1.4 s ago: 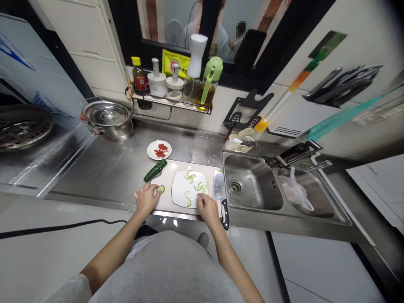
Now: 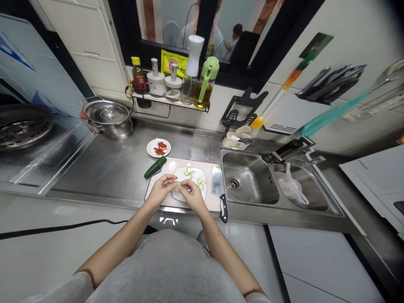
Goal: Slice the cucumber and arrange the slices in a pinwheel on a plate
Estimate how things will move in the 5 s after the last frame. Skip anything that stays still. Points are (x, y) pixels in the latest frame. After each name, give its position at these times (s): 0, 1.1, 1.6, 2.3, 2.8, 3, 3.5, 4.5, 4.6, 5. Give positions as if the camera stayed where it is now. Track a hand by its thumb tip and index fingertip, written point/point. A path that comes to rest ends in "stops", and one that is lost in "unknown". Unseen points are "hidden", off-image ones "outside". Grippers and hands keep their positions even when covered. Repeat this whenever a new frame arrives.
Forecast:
thin cucumber slice: (177, 183) (182, 183) (186, 186) (186, 191) stops
left hand: (178, 183)/(176, 178) (181, 185)/(180, 178) (185, 184)/(183, 183) (184, 193)/(184, 190) (184, 192)/(183, 191) (183, 192)/(183, 192) (187, 193)/(185, 192) stops
right hand: (178, 186)/(179, 185) (184, 179)/(185, 185) (186, 183)/(190, 189) (189, 190)/(190, 192) (189, 191)/(190, 191) (190, 190)/(190, 191) (191, 190)/(191, 190) (195, 190)/(196, 192) stops

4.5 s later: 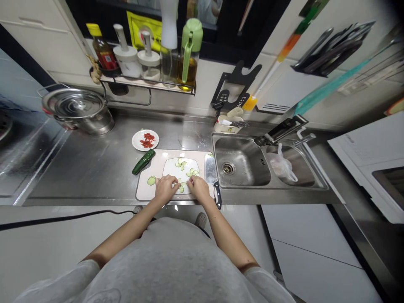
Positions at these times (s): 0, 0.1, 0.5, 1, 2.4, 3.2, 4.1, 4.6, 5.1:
thin cucumber slice: (151, 180) (151, 180) (151, 180) (151, 180) (152, 180) (153, 180) (169, 172) stops
left hand: (179, 183)/(177, 184) (180, 183)/(178, 184) (179, 183)/(178, 184) (151, 181)/(149, 178) (152, 182)/(148, 178) (155, 178)/(152, 178) (167, 166)/(168, 169) (170, 168)/(167, 163) (168, 170)/(169, 163)
right hand: (188, 181)/(190, 182) (189, 181)/(190, 182) (189, 182)/(191, 185) (196, 183)/(197, 187) (191, 184)/(191, 188) (185, 183)/(186, 186) (174, 171)/(172, 173) stops

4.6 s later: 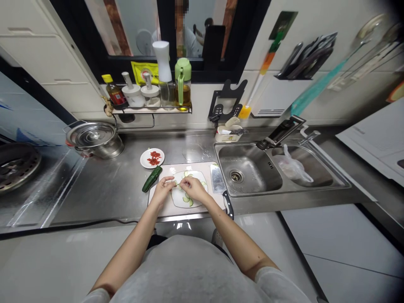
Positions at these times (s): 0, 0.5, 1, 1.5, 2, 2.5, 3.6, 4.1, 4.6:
left hand: (177, 182)/(174, 178) (175, 184)/(175, 178) (175, 185)/(177, 180) (176, 185)/(177, 183) (176, 185)/(177, 182) (173, 183)/(174, 181) (155, 194)/(155, 191) (162, 195)/(158, 194) (164, 193)/(162, 192)
right hand: (182, 184)/(181, 186) (181, 187)/(180, 189) (181, 185)/(181, 187) (181, 186)/(182, 186) (180, 187)/(182, 187) (182, 186)/(184, 187) (219, 183)/(218, 187) (217, 186)/(217, 189) (210, 188)/(211, 192)

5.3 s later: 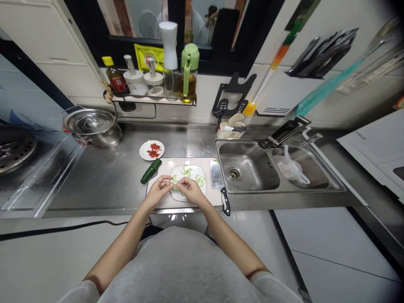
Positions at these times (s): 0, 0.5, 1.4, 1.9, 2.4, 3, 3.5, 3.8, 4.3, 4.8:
right hand: (177, 184)/(178, 187) (177, 183)/(178, 185) (180, 183)/(181, 186) (180, 180)/(179, 181) (179, 177)/(178, 179) (179, 178)/(179, 178) (178, 179)/(174, 178) (178, 181)/(175, 178) (181, 179)/(181, 177) (182, 178)/(181, 179)

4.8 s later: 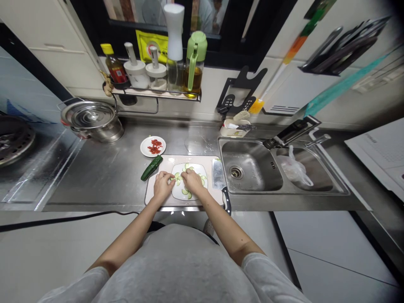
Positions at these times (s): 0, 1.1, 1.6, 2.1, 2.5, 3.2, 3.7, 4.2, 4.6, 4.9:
small red chili piece: hidden hidden hidden hidden hidden (157, 141) (183, 150) (190, 169) stops
left hand: (174, 180)/(175, 177) (169, 178)/(172, 175) (165, 188)/(169, 185) (166, 186)/(168, 183) stops
right hand: (184, 177)/(182, 178) (193, 177)/(191, 175) (206, 181)/(202, 181) (177, 147)/(175, 148) (161, 141)/(159, 142) (158, 140)/(157, 142) (184, 149)/(183, 150) (192, 167)/(192, 168) stops

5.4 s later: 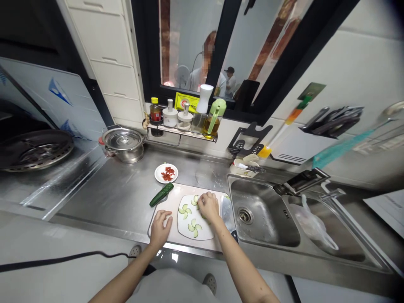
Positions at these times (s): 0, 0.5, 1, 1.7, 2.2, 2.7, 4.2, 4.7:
small red chili piece: hidden hidden hidden (169, 169) (184, 195) (206, 206) (207, 215) (207, 215)
left hand: (170, 217)/(172, 213) (170, 217)/(172, 213) (170, 216)/(172, 213) (170, 214)/(171, 211) (184, 194)/(183, 195) (206, 207)/(204, 207) (207, 214)/(204, 214) (206, 214)/(204, 215)
right hand: (200, 198)/(200, 200) (177, 173)/(175, 174) (169, 171)/(167, 172) (170, 168)/(169, 169) (186, 193)/(185, 194) (207, 206)/(206, 207) (209, 215)/(209, 217) (209, 216)/(209, 216)

